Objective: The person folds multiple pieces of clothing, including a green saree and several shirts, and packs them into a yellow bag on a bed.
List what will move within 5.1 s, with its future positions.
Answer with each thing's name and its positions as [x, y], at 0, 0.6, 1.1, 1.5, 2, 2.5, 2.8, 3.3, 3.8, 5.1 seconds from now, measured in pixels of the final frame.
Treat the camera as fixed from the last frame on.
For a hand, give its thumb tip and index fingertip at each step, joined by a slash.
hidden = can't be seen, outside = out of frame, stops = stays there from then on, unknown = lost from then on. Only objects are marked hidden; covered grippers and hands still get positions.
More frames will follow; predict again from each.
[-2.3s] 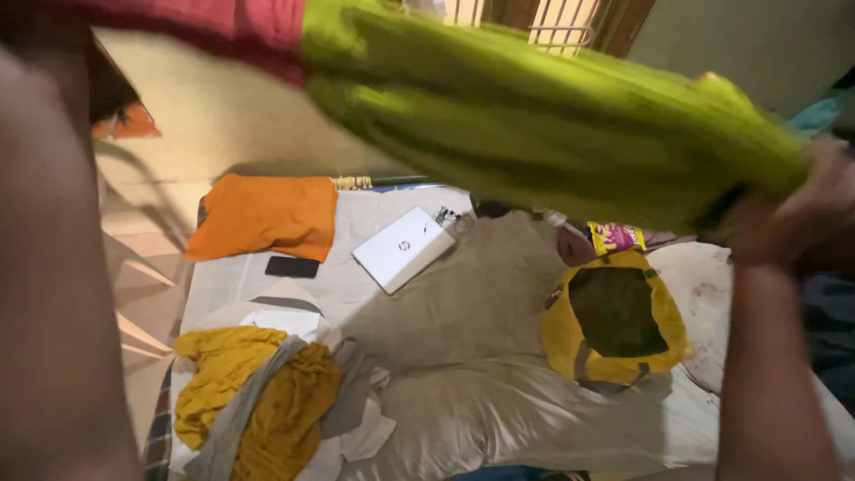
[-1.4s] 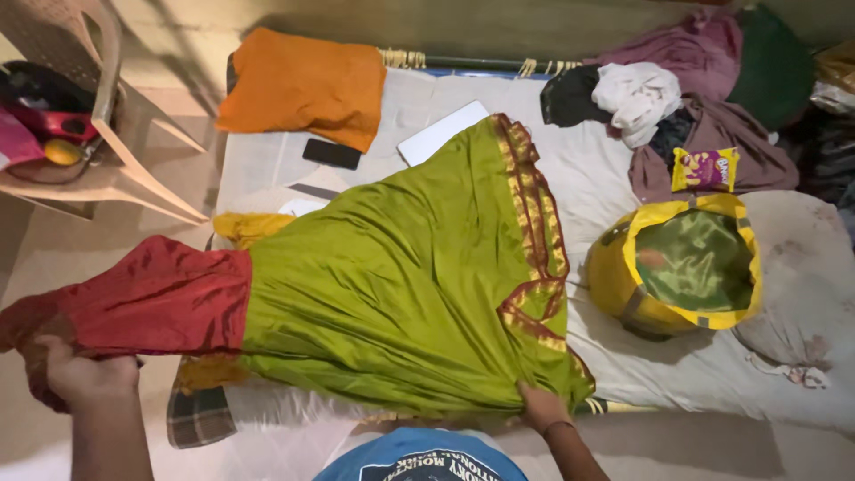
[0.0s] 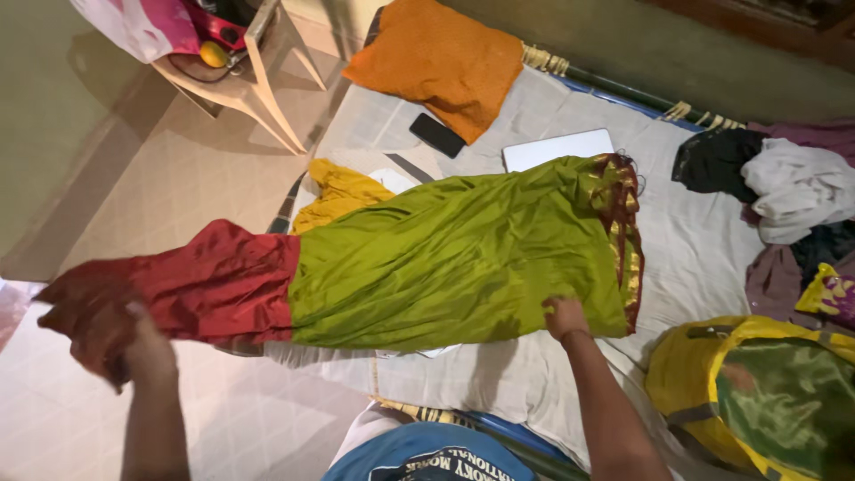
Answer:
green saree dress with red top and gold border: [414, 267] [485, 256] [471, 257] [473, 263] [437, 270] [437, 265] [435, 262] [410, 271] [356, 271] [381, 285]
left hand: [117, 304]/[103, 293] [397, 314]/[396, 286] [314, 302]/[308, 300] [325, 321]/[319, 307] [298, 339]/[282, 305] [379, 307]/[349, 280] [358, 300]/[345, 286] [308, 317]/[295, 318] [294, 313]/[268, 291] [368, 318]/[361, 288]
right hand: [544, 312]/[540, 301] [510, 320]/[512, 310] [447, 296]/[436, 261] [451, 322]/[447, 307] [338, 311]/[354, 282] [388, 292]/[373, 296] [427, 285]/[443, 276] [356, 334]/[373, 293] [320, 307]/[332, 291] [445, 315]/[480, 296]

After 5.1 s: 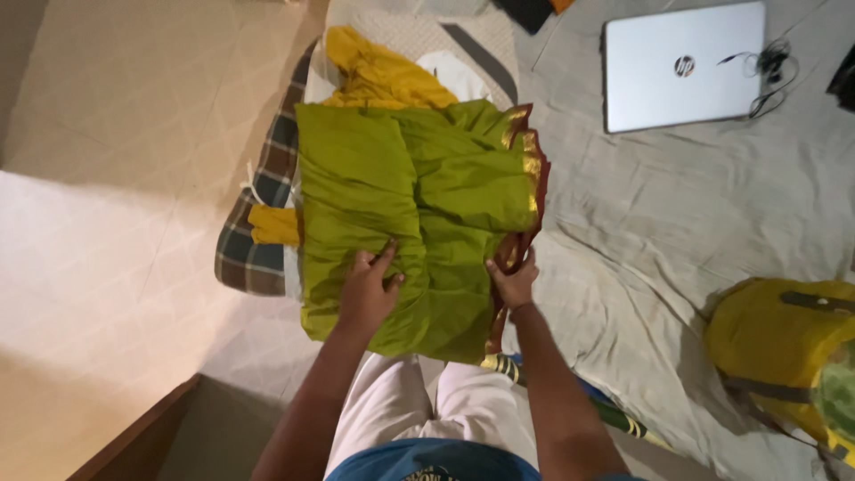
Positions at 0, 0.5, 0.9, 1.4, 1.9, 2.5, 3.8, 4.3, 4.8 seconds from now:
green saree dress with red top and gold border: [417, 227] [448, 232] [445, 217] [432, 222] [431, 234] [412, 242] [453, 228] [483, 230] [491, 273]
left hand: [401, 279]/[394, 242] [434, 273]/[427, 243] [359, 244]/[384, 243] [398, 252]/[385, 244] [492, 306]/[500, 292] [275, 267]/[275, 261] [503, 323]/[484, 269] [405, 233]/[413, 235] [452, 252]/[464, 253]
right hand: [487, 262]/[532, 243] [499, 279]/[504, 268] [336, 308]/[333, 296] [527, 252]/[528, 264] [594, 279]/[557, 273] [358, 292]/[382, 258] [491, 256]/[511, 220] [520, 261]/[524, 246] [538, 288]/[511, 285]

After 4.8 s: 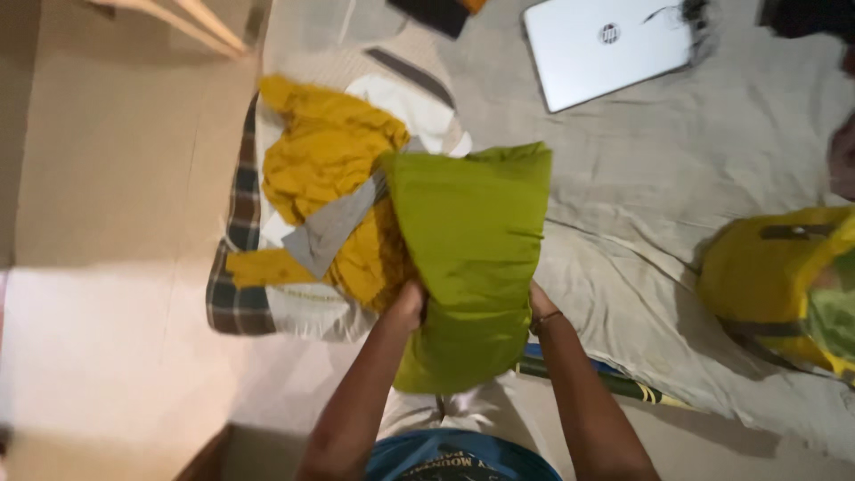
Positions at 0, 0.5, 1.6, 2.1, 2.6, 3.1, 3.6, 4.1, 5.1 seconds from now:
green saree dress with red top and gold border: [468, 265] [514, 343] outside outside [835, 391] outside [801, 310] outside outside
yellow bag with grey straps: [785, 287] [785, 287] [785, 287] [785, 287] [785, 287] [733, 275] [780, 305] [764, 297] [749, 299]
left hand: [424, 256]/[438, 253] [476, 312]/[498, 320] outside outside outside [848, 312]/outside outside outside [808, 318]/[786, 312]
right hand: [515, 265]/[491, 269] [583, 396]/[582, 357] outside outside outside/[854, 419] outside outside/[852, 357] outside outside

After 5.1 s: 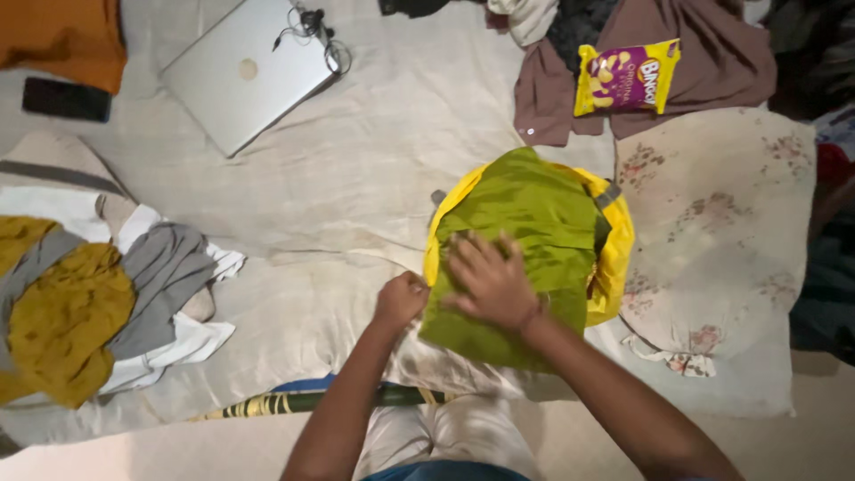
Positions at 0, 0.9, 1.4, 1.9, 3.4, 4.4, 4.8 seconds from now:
green saree dress with red top and gold border: [514, 254] [514, 230] [519, 238] [521, 257] [533, 262] [517, 239] [523, 256]
yellow bag with grey straps: [530, 247] [529, 233] [534, 238] [524, 250] [505, 270] [506, 294] [498, 294]
left hand: [427, 287]/[422, 286] [444, 307]/[439, 312] [445, 318]/[444, 329] [459, 338]/[454, 338] [537, 333]/[572, 245] [561, 271]/[554, 233] [557, 251]/[548, 175]
right hand: [447, 295]/[453, 253] [513, 273]/[490, 243] [475, 307]/[460, 287] [602, 270]/[603, 256] [575, 394]/[566, 388] [549, 159]/[550, 154] [559, 156]/[559, 151]

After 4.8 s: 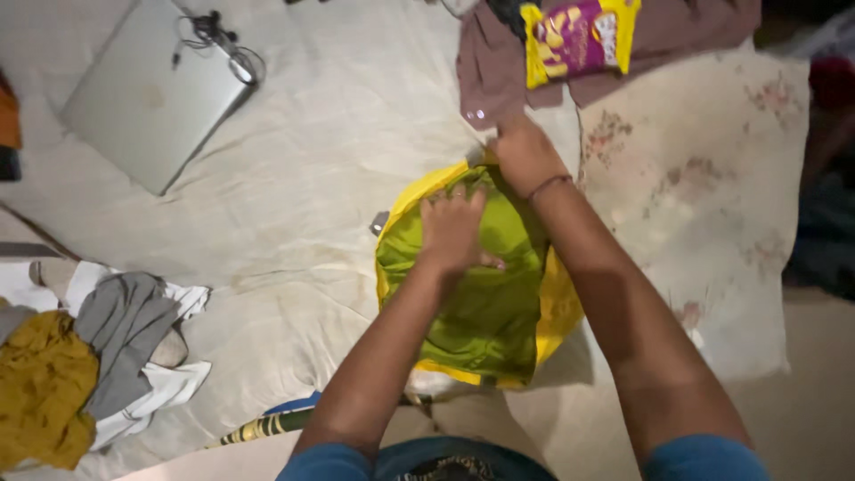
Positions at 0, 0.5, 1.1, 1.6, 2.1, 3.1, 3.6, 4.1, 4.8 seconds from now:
green saree dress with red top and gold border: [464, 278] [480, 288] [485, 296] [484, 302] [473, 320] [414, 373] [381, 328] [350, 452] [350, 452]
yellow bag with grey straps: [478, 270] [494, 275] [506, 289] [507, 313] [512, 342] [425, 386] [357, 395] outside outside
left hand: [499, 268]/[481, 180] [500, 244]/[478, 196] [466, 375]/[451, 362] [461, 361]/[452, 333] [461, 401]/[468, 391] [351, 386]/[356, 371] [328, 394]/[331, 384] outside outside
right hand: [494, 152]/[493, 146] [523, 202]/[518, 187] [563, 295]/[564, 260] [612, 310]/[604, 293] [503, 370]/[498, 365] [368, 361]/[348, 319] [355, 348]/[344, 283] [222, 443]/[181, 415] outside

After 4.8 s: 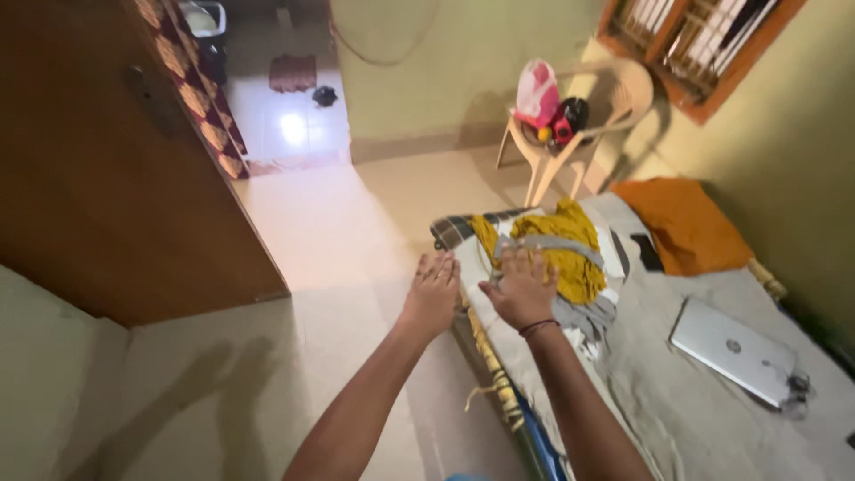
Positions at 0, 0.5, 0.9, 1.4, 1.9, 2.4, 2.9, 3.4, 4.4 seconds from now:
mustard yellow shirt: [554, 251] [554, 251] [554, 251] [554, 251] [554, 251] [554, 251] [554, 251] [527, 229] [547, 251]
left hand: [454, 292]/[455, 259] [457, 261]/[451, 211] [494, 262]/[491, 214] [507, 273]/[512, 224] [495, 277]/[498, 232] [485, 295]/[488, 254] [484, 300]/[490, 276] [477, 307]/[482, 283] [555, 266]/[562, 230]
right hand: [481, 287]/[507, 247] [500, 273]/[536, 231] [532, 269]/[575, 232] [536, 263]/[580, 231] [559, 263]/[606, 234] [577, 286]/[619, 269] [549, 320]/[559, 314] [549, 307]/[550, 310] [683, 185]/[681, 173]

